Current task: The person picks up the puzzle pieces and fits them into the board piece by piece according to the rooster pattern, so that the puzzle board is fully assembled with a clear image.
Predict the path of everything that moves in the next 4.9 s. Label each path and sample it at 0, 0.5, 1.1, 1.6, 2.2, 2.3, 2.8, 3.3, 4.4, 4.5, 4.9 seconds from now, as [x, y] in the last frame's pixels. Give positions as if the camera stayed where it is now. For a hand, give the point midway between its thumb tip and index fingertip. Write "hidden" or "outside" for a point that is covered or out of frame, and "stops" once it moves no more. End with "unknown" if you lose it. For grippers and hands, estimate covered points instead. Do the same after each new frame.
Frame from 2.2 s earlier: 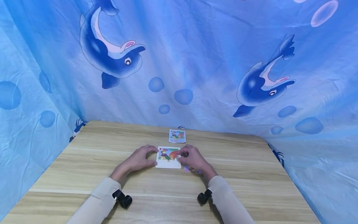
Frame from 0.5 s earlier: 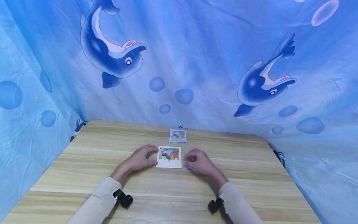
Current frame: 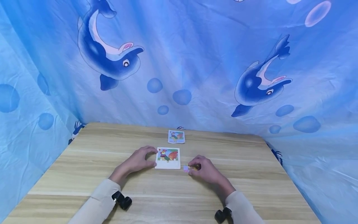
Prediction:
purple corner puzzle piece: [186, 169] [186, 168] [186, 168] [175, 164] [162, 163] stops
right hand: [185, 172] [185, 172] [185, 171] [174, 166] [160, 165] [159, 165] [159, 165] [157, 164] [185, 166] [190, 167] [197, 171]

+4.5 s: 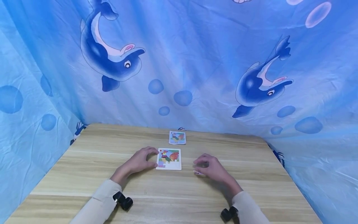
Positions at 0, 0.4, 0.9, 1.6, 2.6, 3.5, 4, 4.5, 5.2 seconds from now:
yellow and purple puzzle piece: [197, 172] [198, 171] [198, 171] [195, 168] [170, 165] stops
right hand: [191, 168] [198, 172] [198, 173] [195, 170] [169, 166] [167, 166] [163, 165] [164, 166] [198, 164]

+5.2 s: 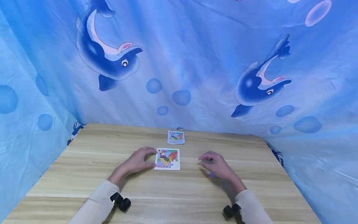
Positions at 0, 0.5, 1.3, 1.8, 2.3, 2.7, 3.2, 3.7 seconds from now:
green and purple puzzle piece: [211, 175] [212, 174] [210, 174] [202, 169] [184, 164] [176, 165] stops
right hand: [197, 164] [211, 174] [210, 175] [202, 171] [183, 166] [175, 166] [173, 166] [172, 165]

